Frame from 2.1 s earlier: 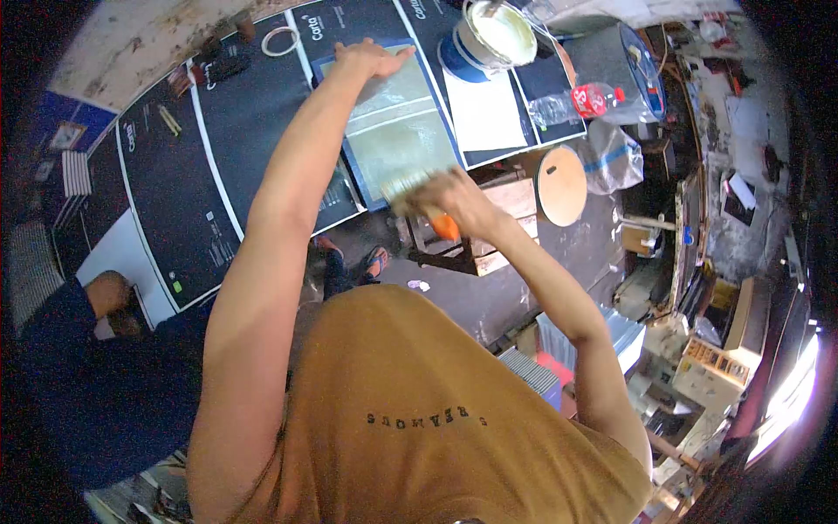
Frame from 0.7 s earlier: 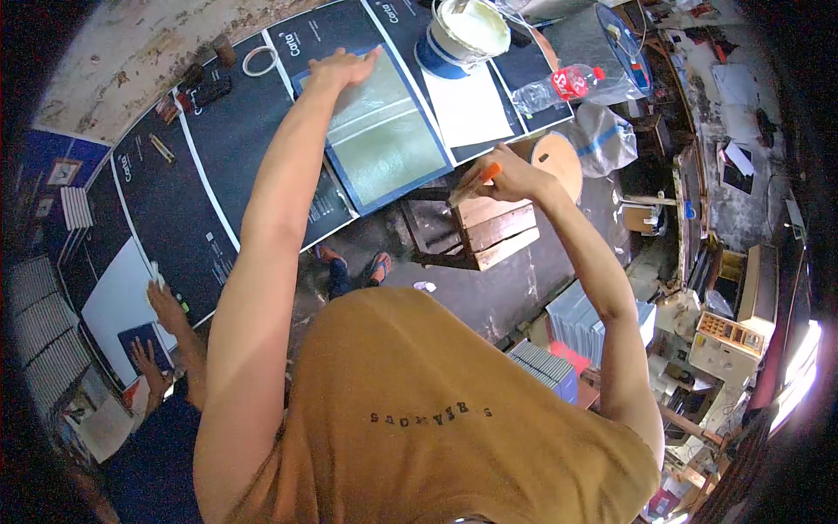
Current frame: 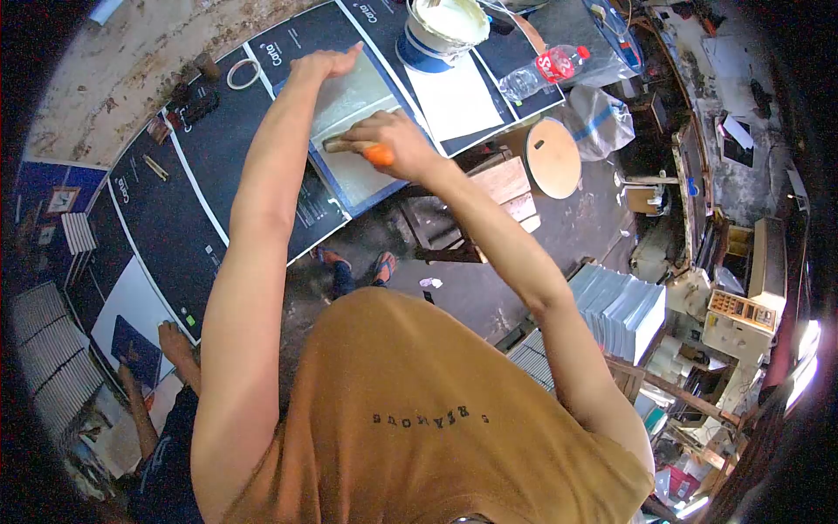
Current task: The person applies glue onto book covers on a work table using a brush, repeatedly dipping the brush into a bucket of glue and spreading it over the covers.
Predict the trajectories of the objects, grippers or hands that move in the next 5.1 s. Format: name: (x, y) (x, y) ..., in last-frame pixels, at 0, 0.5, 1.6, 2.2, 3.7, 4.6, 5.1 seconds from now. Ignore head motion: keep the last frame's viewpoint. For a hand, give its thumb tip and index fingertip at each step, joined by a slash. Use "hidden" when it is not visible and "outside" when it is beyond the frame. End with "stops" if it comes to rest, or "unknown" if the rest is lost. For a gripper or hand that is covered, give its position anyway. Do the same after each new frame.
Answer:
glue brush with orange-tipped handle: (357, 148) (375, 139) (497, 97) (360, 37) (337, 77) (419, 121) (435, 148)
left hand: (362, 46)/(332, 54) (363, 47)/(333, 54) (351, 201)/(329, 165) (360, 197)/(331, 164) (362, 192)/(340, 154) (364, 196)/(339, 158) (365, 199)/(340, 159)
right hand: (369, 159)/(352, 147) (379, 145)/(363, 141) (471, 78)/(479, 93) (346, 32)/(353, 32) (322, 61)/(336, 76) (397, 115)/(409, 127) (423, 137)/(435, 151)

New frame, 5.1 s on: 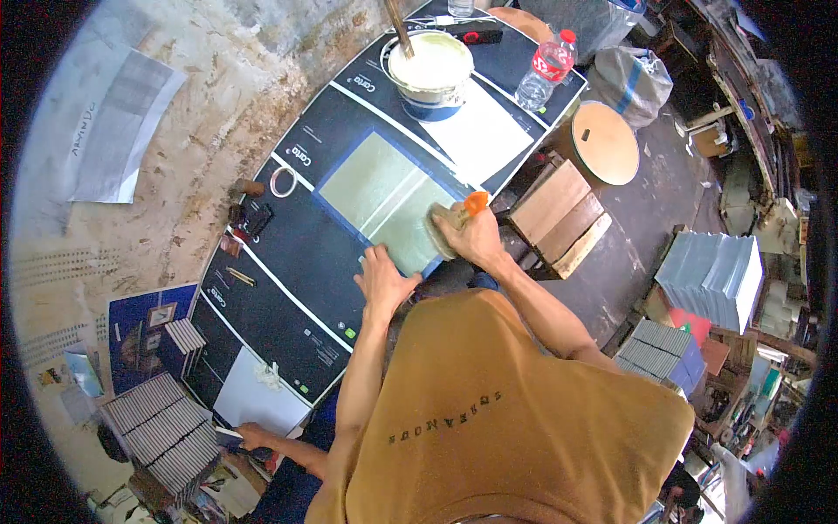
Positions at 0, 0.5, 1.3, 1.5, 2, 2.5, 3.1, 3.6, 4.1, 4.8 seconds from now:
glue brush with orange-tipped handle: (456, 219) (416, 127) (279, 180) (354, 200) (362, 209) (363, 192) (398, 91) (441, 132) (470, 151) (454, 216)
blue-edged book cover: (392, 202) (392, 202) (392, 202) (392, 202) (392, 202) (392, 202) (393, 203) (385, 209) (384, 213) (379, 215)
left hand: (415, 277)/(383, 249) (418, 275)/(384, 248) (412, 276)/(385, 253) (410, 278)/(382, 251) (404, 277)/(384, 251) (406, 277)/(385, 251) (355, 231)/(327, 237) (348, 242)/(339, 242) (345, 244)/(339, 243) (342, 246)/(337, 244)
right hand: (440, 214)/(458, 219) (396, 142)/(406, 133) (273, 202)/(279, 189) (356, 217)/(360, 202) (364, 224)/(369, 204) (374, 206)/(369, 189) (378, 109)/(383, 101) (419, 136)/(438, 140) (446, 149)/(459, 160) (432, 214)/(447, 214)

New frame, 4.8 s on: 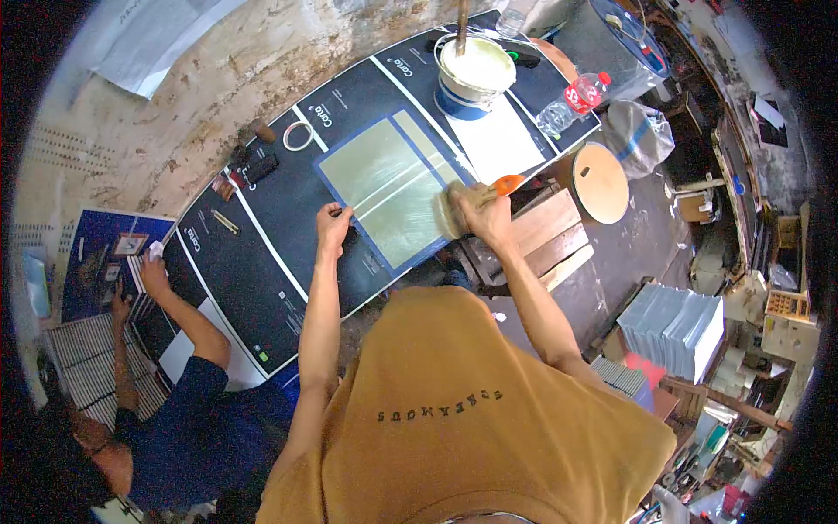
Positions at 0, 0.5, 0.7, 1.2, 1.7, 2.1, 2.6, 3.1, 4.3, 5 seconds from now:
glue brush with orange-tipped handle: (478, 199) (587, 202) (574, 195) (570, 76) (479, 38) (495, 29) (464, 33) (456, 103) (485, 193) (434, 169)
blue-edged book cover: (390, 190) (307, 247) (289, 280) (279, 290) (206, 370) stops
left hand: (350, 209)/(343, 207) (279, 265)/(274, 261) (265, 298)/(255, 299) (260, 331)/(266, 330) (384, 386)/(398, 388) (410, 371)/(421, 370) (369, 255)/(345, 252) (423, 267)/(386, 221) (420, 265)/(382, 221) (422, 261)/(390, 220)
right hand: (460, 192)/(470, 197) (581, 189)/(588, 189) (571, 185)/(577, 178) (578, 73)/(567, 69) (475, 37)/(483, 38) (487, 20)/(495, 27) (452, 35)/(465, 29) (439, 103)/(446, 99) (467, 198)/(475, 194) (427, 184)/(421, 171)

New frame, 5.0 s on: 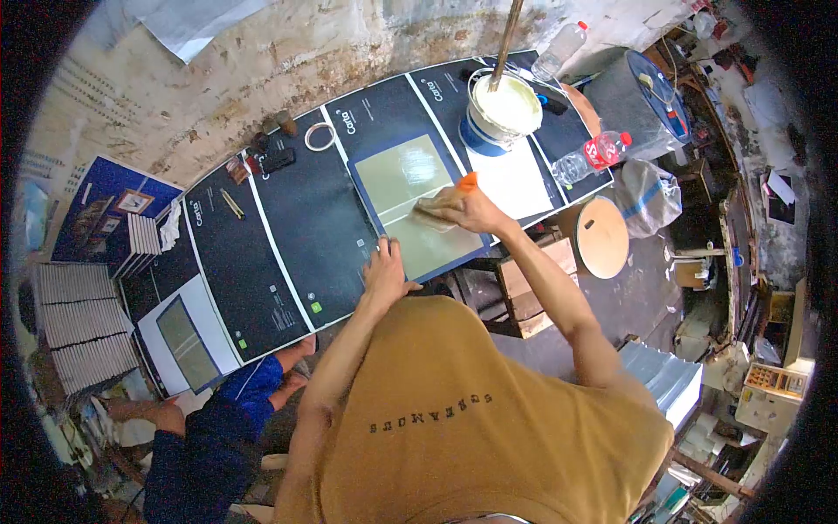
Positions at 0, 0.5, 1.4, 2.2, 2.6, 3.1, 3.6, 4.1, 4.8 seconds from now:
glue brush with orange-tipped handle: (446, 200) (432, 122) (339, 121) (409, 197) (418, 223) (462, 240) (489, 187) (422, 96) (354, 138)
right hand: (437, 213)/(434, 200) (425, 129)/(421, 123) (348, 133)/(351, 122) (422, 207)/(404, 198) (431, 226)/(420, 221) (454, 241)/(457, 235) (476, 195)/(474, 185) (417, 112)/(414, 105) (362, 147)/(347, 144)

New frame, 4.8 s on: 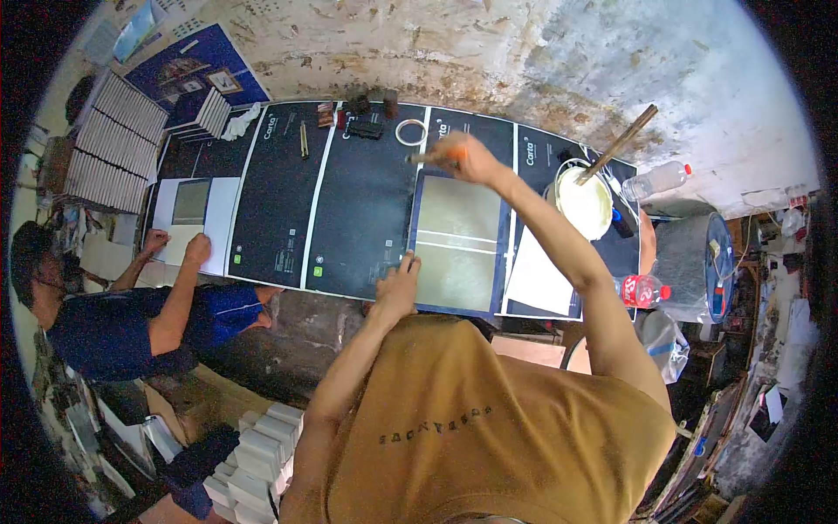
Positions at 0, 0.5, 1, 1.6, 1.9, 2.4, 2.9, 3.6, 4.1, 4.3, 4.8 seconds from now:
glue brush with orange-tipped handle: (439, 155) (517, 205) (493, 140) (543, 187) (541, 249) (525, 298) (560, 307) (622, 201) (408, 272) (434, 222) (384, 225)
left hand: (411, 310)/(417, 261) (411, 310)/(417, 259) (411, 310)/(417, 261) (412, 310)/(417, 259) (414, 310)/(419, 260) (415, 311)/(421, 263) (415, 311)/(420, 263) (426, 279)/(416, 254) (489, 188)/(462, 198) (489, 188)/(466, 196) (497, 187)/(472, 199)
right hand: (440, 167)/(430, 157) (511, 207)/(515, 206) (476, 154)/(481, 147) (529, 187)/(535, 191) (534, 242)/(535, 250) (513, 291)/(514, 302) (551, 294)/(551, 308) (609, 205)/(615, 202) (417, 279)/(415, 261) (432, 241)/(433, 224) (391, 235)/(388, 225)

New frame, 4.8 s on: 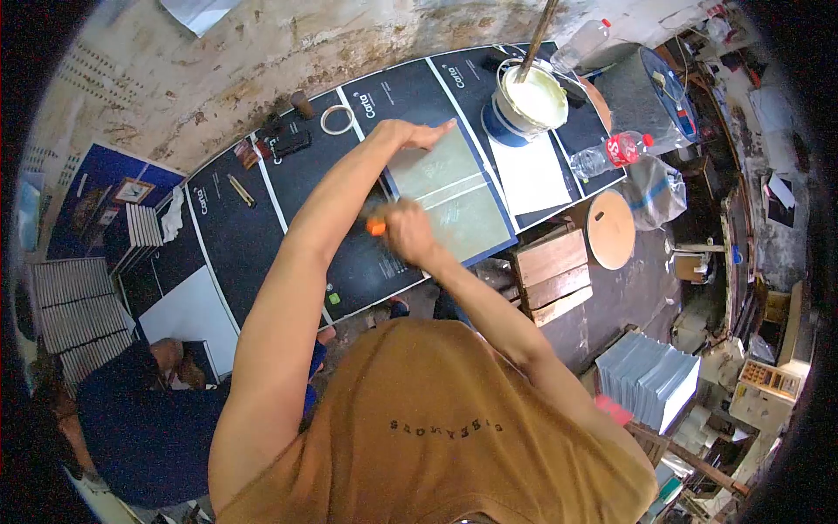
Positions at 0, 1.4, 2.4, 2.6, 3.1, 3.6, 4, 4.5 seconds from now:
glue brush with orange-tipped handle: (376, 219) (472, 289) (473, 234) (508, 281) (498, 270) (523, 244) (541, 264) (590, 256)
left hand: (460, 123)/(437, 147) (449, 142)/(429, 142) (459, 130)/(438, 131) (454, 132)/(433, 135) (453, 133)/(431, 139) (454, 137)/(428, 136) (450, 142)/(426, 138) (453, 148)/(427, 148)
right hand: (389, 224)/(379, 217) (476, 286)/(459, 274) (475, 238)/(463, 231) (508, 280)/(497, 274) (504, 269)/(490, 268) (520, 245)/(507, 243) (542, 273)/(531, 270) (576, 267)/(569, 253)

